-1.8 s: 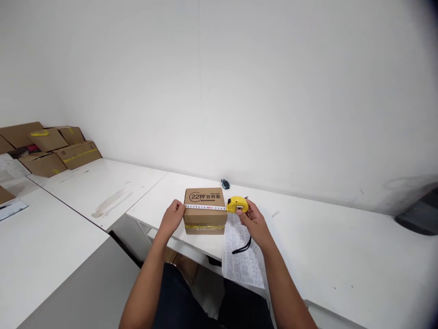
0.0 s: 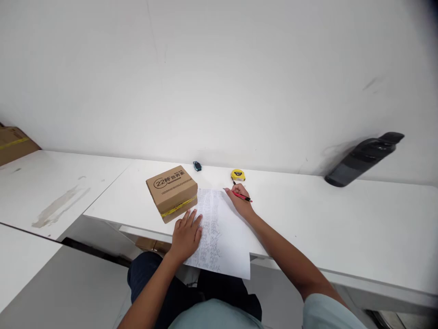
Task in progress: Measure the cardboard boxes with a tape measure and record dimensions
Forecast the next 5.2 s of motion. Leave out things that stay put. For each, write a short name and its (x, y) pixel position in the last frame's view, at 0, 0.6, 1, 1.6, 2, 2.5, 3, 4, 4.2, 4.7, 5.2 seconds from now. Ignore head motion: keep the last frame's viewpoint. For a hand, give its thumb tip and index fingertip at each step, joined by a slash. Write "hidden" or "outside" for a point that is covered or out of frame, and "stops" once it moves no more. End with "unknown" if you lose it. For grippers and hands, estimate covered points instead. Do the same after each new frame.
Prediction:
yellow tape measure: (237, 175) (237, 175) (237, 175) (237, 175) (237, 175) (237, 175) (237, 175) (193, 210) (172, 264) (174, 232) (154, 222)
red and black pen: (242, 196) (236, 195) (235, 196) (237, 196) (237, 195) (239, 196) (232, 201) (207, 200) (200, 199) stops
left hand: (199, 229)/(202, 217) (202, 228)/(204, 215) (201, 228)/(203, 215) (201, 228)/(203, 215) (201, 228)/(202, 215) (201, 228)/(203, 216) (201, 232)/(200, 217) (154, 232)/(161, 213) (160, 237)/(174, 233) (167, 240)/(166, 217) (154, 238)/(147, 211)
right hand: (227, 189)/(229, 190) (225, 191)/(228, 201) (225, 191)/(227, 201) (226, 191)/(226, 200) (227, 191)/(226, 200) (228, 190)/(228, 200) (223, 196)/(221, 198) (197, 224)/(192, 212) (171, 281)/(156, 264) (178, 239)/(183, 218) (192, 203)/(182, 198)

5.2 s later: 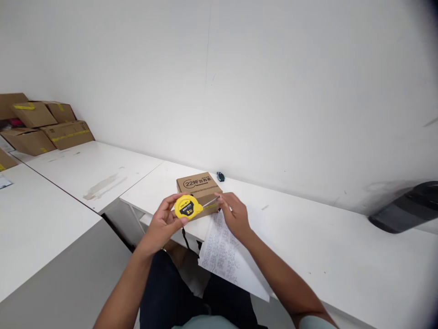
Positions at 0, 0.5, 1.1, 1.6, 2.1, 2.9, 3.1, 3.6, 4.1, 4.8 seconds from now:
yellow tape measure: (188, 207) (154, 197) (165, 196) (187, 170) (194, 173) (195, 174) (197, 176) (208, 197) (290, 263) (256, 241)
left hand: (189, 219)/(184, 197) (157, 202)/(153, 191) (164, 202)/(164, 191) (183, 168)/(192, 165) (190, 174)/(199, 170) (189, 173)/(199, 172) (189, 175)/(200, 172) (200, 199)/(205, 192) (247, 269)/(239, 221) unknown
right hand: (222, 200)/(213, 194) (228, 184)/(225, 182) (220, 187)/(218, 187) (212, 214)/(206, 206) (203, 200)/(199, 196) (212, 207)/(208, 204) (230, 217)/(224, 210) (263, 222)/(257, 219) (291, 225)/(283, 231) (255, 200)/(242, 200)

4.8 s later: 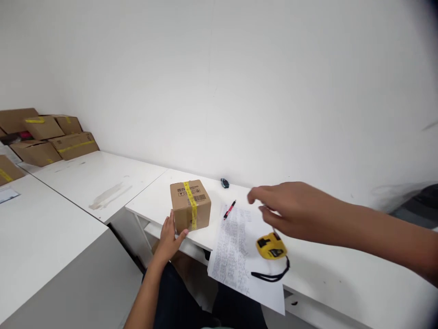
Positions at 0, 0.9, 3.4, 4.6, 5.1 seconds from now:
small cardboard box with yellow tape and black print: hidden (184, 206) (195, 209) stops
yellow tape measure: (271, 247) (204, 214) outside (170, 220) (174, 232)
right hand: (267, 205)/(253, 205) (185, 170)/(175, 162) (202, 191)/(201, 186) stops

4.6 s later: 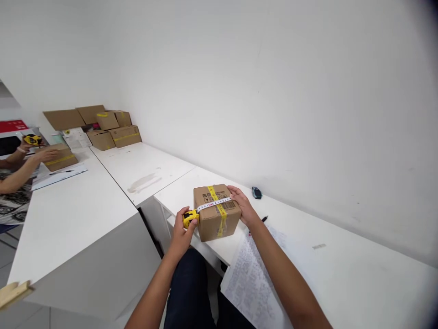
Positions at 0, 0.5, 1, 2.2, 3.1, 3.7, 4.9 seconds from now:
yellow tape measure: (190, 218) (193, 230) (187, 213) (231, 194) stops
red and black pen: (264, 220) (264, 220) (264, 220) (264, 220) (317, 244) stops
left hand: (194, 219)/(188, 207) (197, 234)/(192, 223) (187, 218)/(176, 205) (235, 201)/(232, 192) stops
right hand: (230, 194)/(228, 188) (230, 195)/(228, 188) (231, 196)/(229, 188) (265, 204)/(260, 196) (300, 233)/(291, 240) (290, 236)/(297, 251) (296, 237)/(299, 251)

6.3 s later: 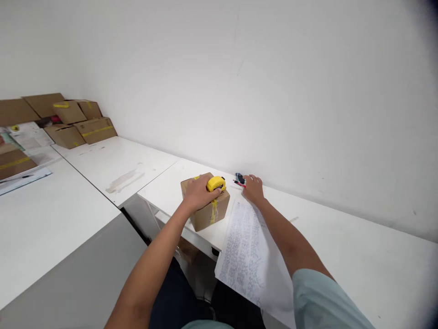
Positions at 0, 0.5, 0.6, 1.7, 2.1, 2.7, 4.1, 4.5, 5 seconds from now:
small cardboard box with yellow tape and black print: (207, 206) (209, 196) (210, 195) (210, 192) (196, 197) (207, 206) stops
yellow tape measure: (216, 185) (217, 176) (219, 174) (221, 172) (202, 177) (214, 191) (203, 191) (191, 189) (153, 204)
red and black pen: (241, 185) (280, 229) (285, 233) (266, 217) (267, 218) (288, 231) stops
left hand: (220, 188)/(215, 183) (223, 181)/(220, 176) (224, 179)/(221, 174) (225, 176)/(218, 175) (208, 183)/(207, 178) (215, 198)/(218, 187) (205, 198)/(209, 189) (191, 197)/(195, 184) (154, 205)/(155, 206)
right hand: (244, 189)/(239, 178) (266, 211)/(269, 200) (273, 216)/(277, 204) (278, 220)/(270, 207) (273, 214)/(270, 205) (213, 205)/(217, 170) (237, 201)/(238, 200) (236, 212)/(237, 210) (234, 209)/(233, 207)

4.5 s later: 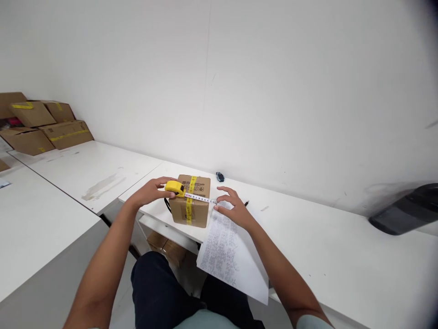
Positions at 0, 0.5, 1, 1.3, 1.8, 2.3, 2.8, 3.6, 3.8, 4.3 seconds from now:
yellow tape measure: (175, 188) (138, 206) (145, 221) (139, 222) (100, 188) (138, 199) (179, 236) (214, 266) (211, 269) (209, 225)
left hand: (174, 195)/(179, 183) (138, 207)/(140, 208) (146, 225)/(147, 224) (141, 225)/(139, 225) (100, 193)/(104, 185) (138, 205)/(139, 196) (175, 242)/(174, 231) (209, 269)/(211, 254) (207, 264)/(202, 262) (173, 249)/(171, 263)
right hand: (216, 206)/(217, 205) (214, 204)/(214, 203) (214, 204)/(214, 203) (214, 204)/(214, 202) (215, 204)/(215, 202) (205, 207)/(206, 205) (194, 248)/(193, 233) (208, 281)/(207, 244) (206, 286)/(207, 260) (205, 220)/(214, 210)

